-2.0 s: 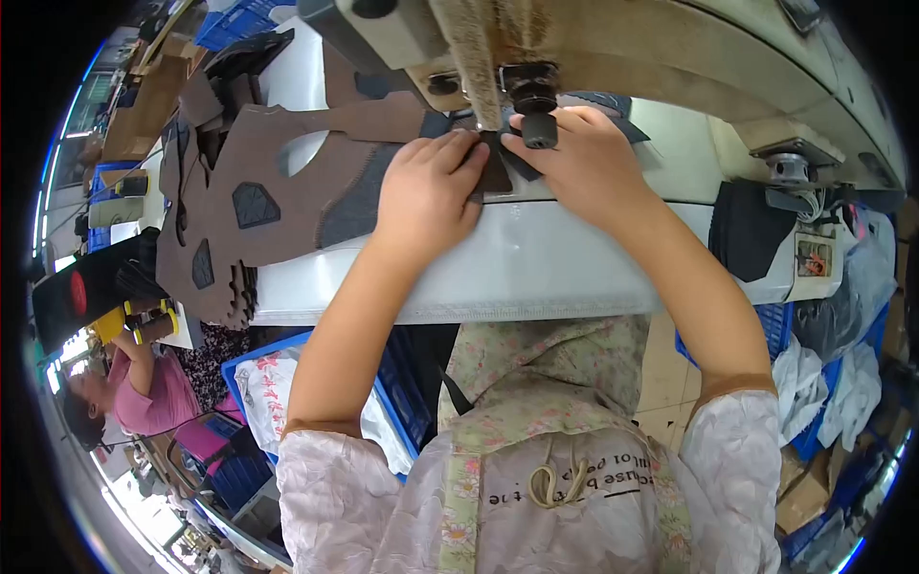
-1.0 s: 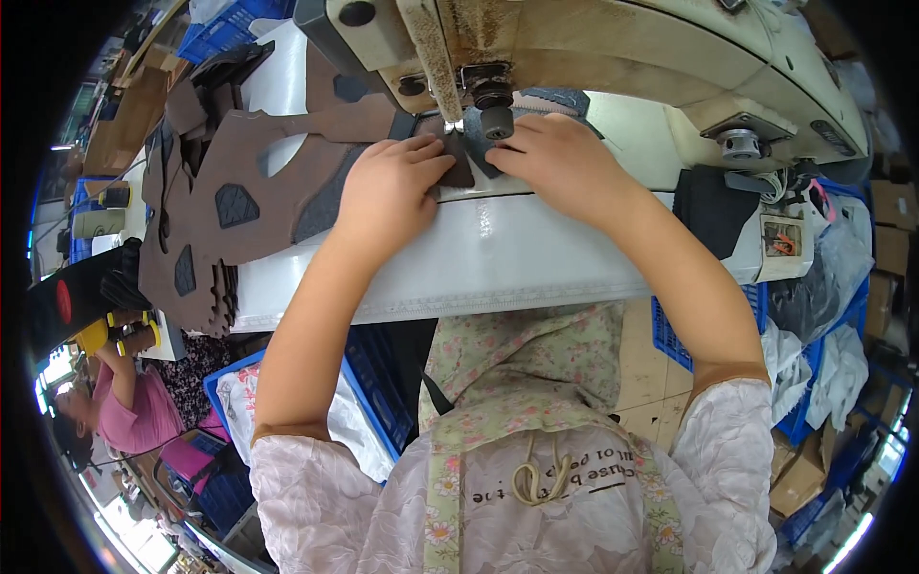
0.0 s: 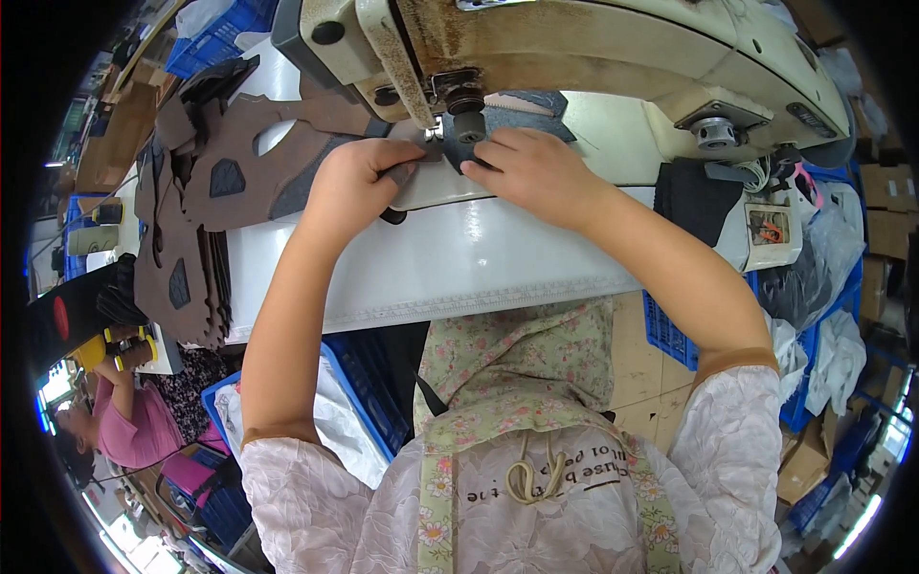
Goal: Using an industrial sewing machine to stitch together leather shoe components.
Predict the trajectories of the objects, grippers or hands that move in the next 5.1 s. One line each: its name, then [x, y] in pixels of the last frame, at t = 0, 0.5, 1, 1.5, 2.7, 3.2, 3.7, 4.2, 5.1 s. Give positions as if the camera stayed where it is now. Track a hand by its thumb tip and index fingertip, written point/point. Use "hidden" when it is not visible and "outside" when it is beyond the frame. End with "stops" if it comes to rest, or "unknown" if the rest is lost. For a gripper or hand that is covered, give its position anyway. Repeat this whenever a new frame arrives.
brown leather shoe upper: [294, 151] [301, 132] [301, 124] [304, 119] [302, 112] [297, 106] stops
left hand: [392, 178]/[416, 155] [386, 166]/[410, 144] [396, 160]/[413, 141] [385, 165]/[419, 138] [402, 139]/[417, 128] [405, 135]/[413, 127] [410, 136]/[413, 134] [406, 150]/[413, 142] [407, 152]/[427, 132]
right hand: [489, 181]/[481, 170] [482, 173]/[458, 156] [476, 171]/[470, 161] [471, 166]/[469, 156] [453, 148]/[463, 143] [447, 144]/[458, 130] [454, 143]/[461, 131] [468, 153]/[466, 145] [459, 130]/[467, 132]

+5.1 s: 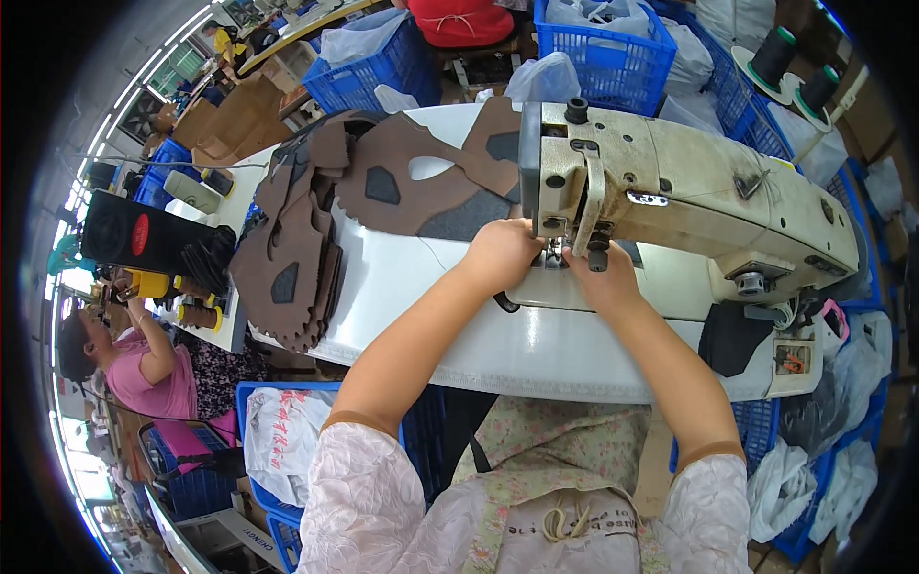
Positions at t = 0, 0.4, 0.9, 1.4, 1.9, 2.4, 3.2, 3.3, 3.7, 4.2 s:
brown leather shoe upper: [452, 184] [453, 186] [452, 190] [453, 187] [477, 184] [425, 198] [443, 187] [445, 189] [435, 188] [437, 178]
orange-handled thread snips: [793, 359] [793, 359] [793, 359] [793, 359] [793, 359] [792, 361] [554, 307] [520, 298] [564, 284] [509, 309]
left hand: [523, 256]/[543, 245] [537, 244]/[536, 239] [498, 244]/[533, 228] [496, 243]/[526, 228] [522, 237]/[550, 224] [486, 239]/[508, 226] [528, 243]/[529, 234] [536, 249]/[537, 235] [528, 240]/[541, 220] [514, 204]/[533, 188]
right hand: [570, 251]/[575, 254] [588, 299]/[582, 290] [855, 295]/[852, 287] [868, 249]/[858, 265] [869, 213]/[878, 223] [788, 365]/[790, 353] [522, 302]/[561, 240] [501, 279]/[584, 225] [531, 259]/[556, 224] [509, 306]/[516, 300]

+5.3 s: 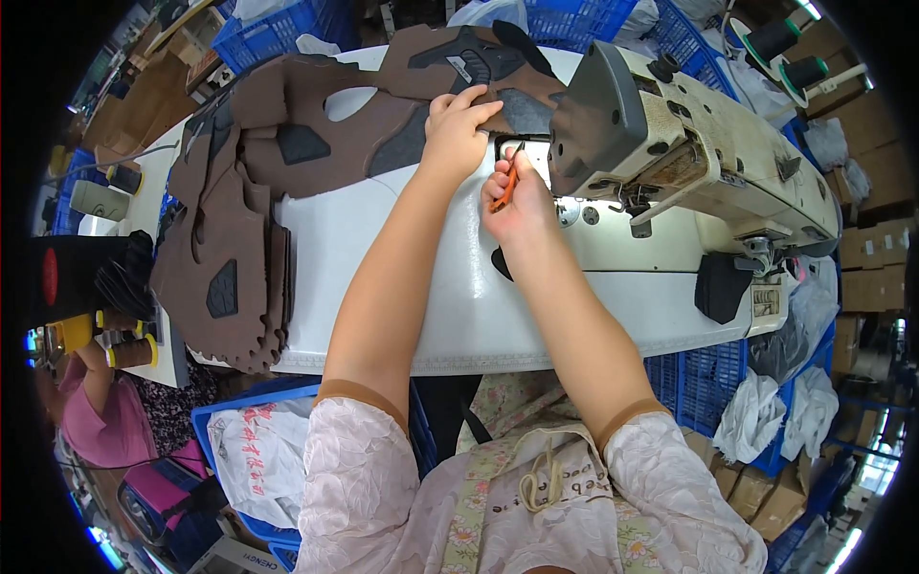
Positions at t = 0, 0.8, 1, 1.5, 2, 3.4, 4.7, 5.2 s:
brown leather shoe upper: [385, 115] outside hidden [206, 491] [224, 502] [248, 511] [226, 502] [278, 509]
orange-handled thread snips: [507, 184] [632, 381] [640, 424] [709, 416] [470, 422] [394, 462] [509, 484] [404, 497]
right hand: [522, 148]/[509, 152] [602, 336]/[574, 313] [607, 376]/[575, 343] [677, 462]/[803, 453] [496, 517]/outside outside outside [431, 493]/[402, 507]

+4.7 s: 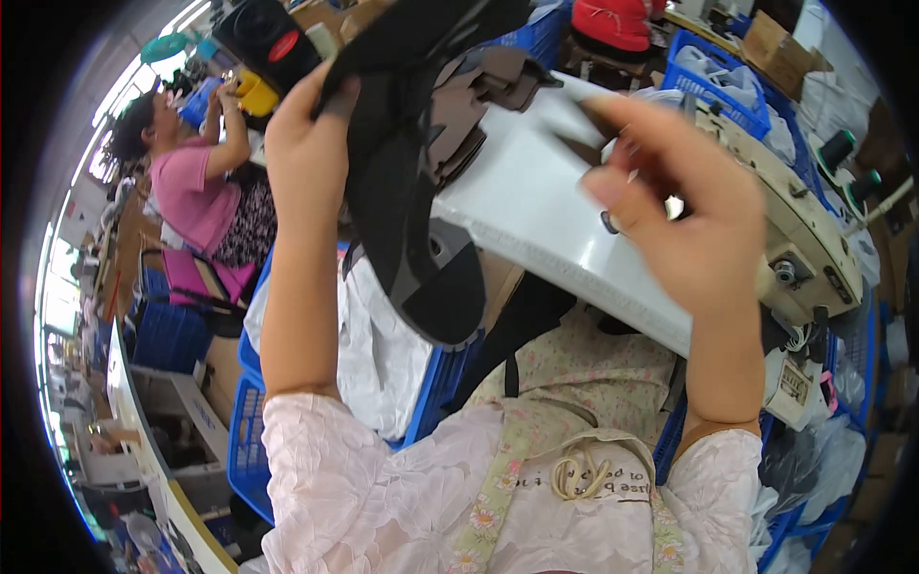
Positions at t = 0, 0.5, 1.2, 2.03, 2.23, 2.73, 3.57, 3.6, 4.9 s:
brown leather shoe upper: [395, 151] [422, 177] [464, 194] [445, 217] [284, 357] [276, 510] hidden hidden hidden
brown leather shoe upper: [457, 115] [457, 115] [457, 115] [457, 115] [457, 115] [457, 115] [489, 82] [490, 73] [666, 226]
orange-handled thread snips: [603, 143] [467, 280] [502, 270] [574, 313] [589, 319] [514, 304] [639, 288] [641, 291] [796, 385]
left hand: [351, 85]/[346, 62] [372, 55]/[383, 29] [380, 32]/[380, 0] [320, 70]/[310, 38] [133, 264]/[126, 240] [265, 436]/[256, 432] [451, 85]/[430, 94] [439, 67]/[424, 87] [492, 247]/[490, 232]
right hand: [591, 186]/[595, 110] [493, 292]/[478, 264] [540, 285]/[520, 251] [584, 313]/[585, 279] [588, 315]/[597, 282] [536, 307]/[527, 277] [628, 313]/[638, 286] [630, 316]/[640, 290] [766, 354]/[765, 366]

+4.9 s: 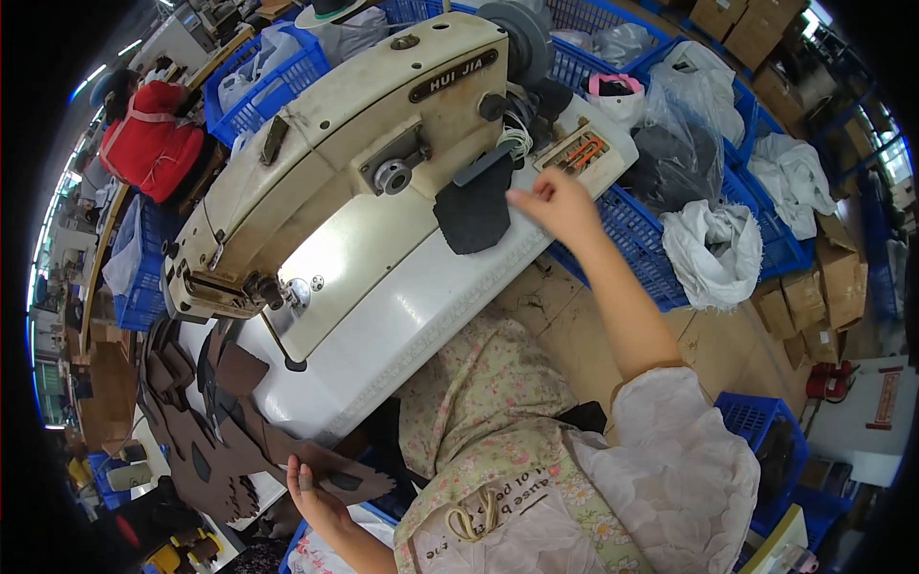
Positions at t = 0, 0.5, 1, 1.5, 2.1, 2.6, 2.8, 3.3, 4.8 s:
brown leather shoe upper: [266, 423] [266, 432] [263, 436] [304, 418] [314, 385] [307, 383] [311, 381] [308, 381] [303, 370]
black fabric piece: [474, 212] [488, 214] [349, 447] [364, 358] [316, 362] [298, 363] [306, 356] [305, 352] [294, 334]
left hand: [302, 468]/[292, 455] [306, 478]/[299, 458] [338, 462]/[336, 443] [338, 389]/[341, 366] [303, 352]/[309, 311] [277, 355]/[276, 337] [296, 356]/[290, 323] [307, 365]/[295, 326] [294, 352]/[300, 319]
right hand: [517, 192]/[534, 190] [521, 200]/[526, 217] [368, 444]/[382, 430] [349, 321]/[354, 295] [359, 338]/[352, 291] [350, 340]/[338, 297] [352, 336]/[338, 291] [350, 337]/[338, 293] [337, 327]/[322, 288]

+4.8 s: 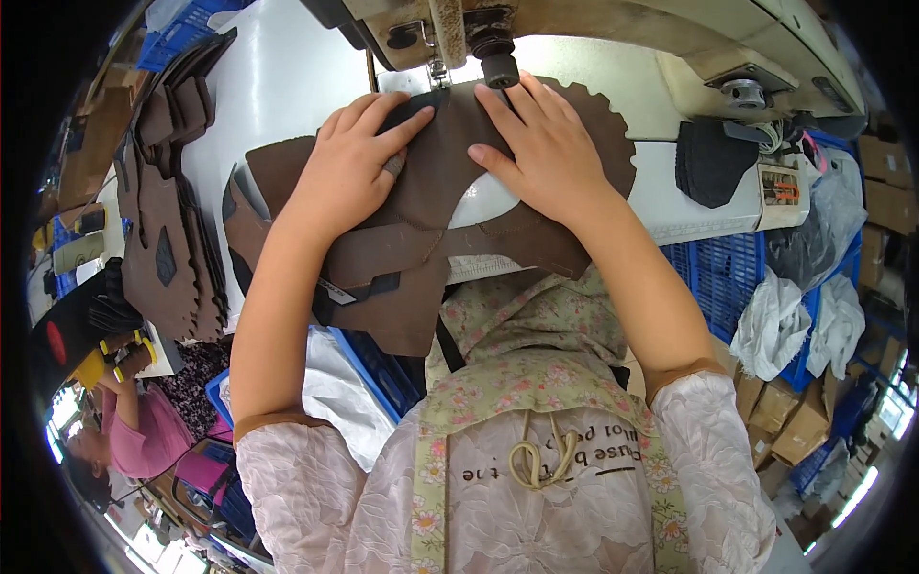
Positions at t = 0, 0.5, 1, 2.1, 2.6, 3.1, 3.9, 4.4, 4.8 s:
brown leather shoe upper: [431, 194] [433, 185] [433, 182] [433, 185] [432, 186] [434, 186] [441, 178] [446, 176] [454, 173]
black fabric piece: [402, 126] [402, 116] hidden [406, 114] [401, 114] [399, 114] [391, 113] stops

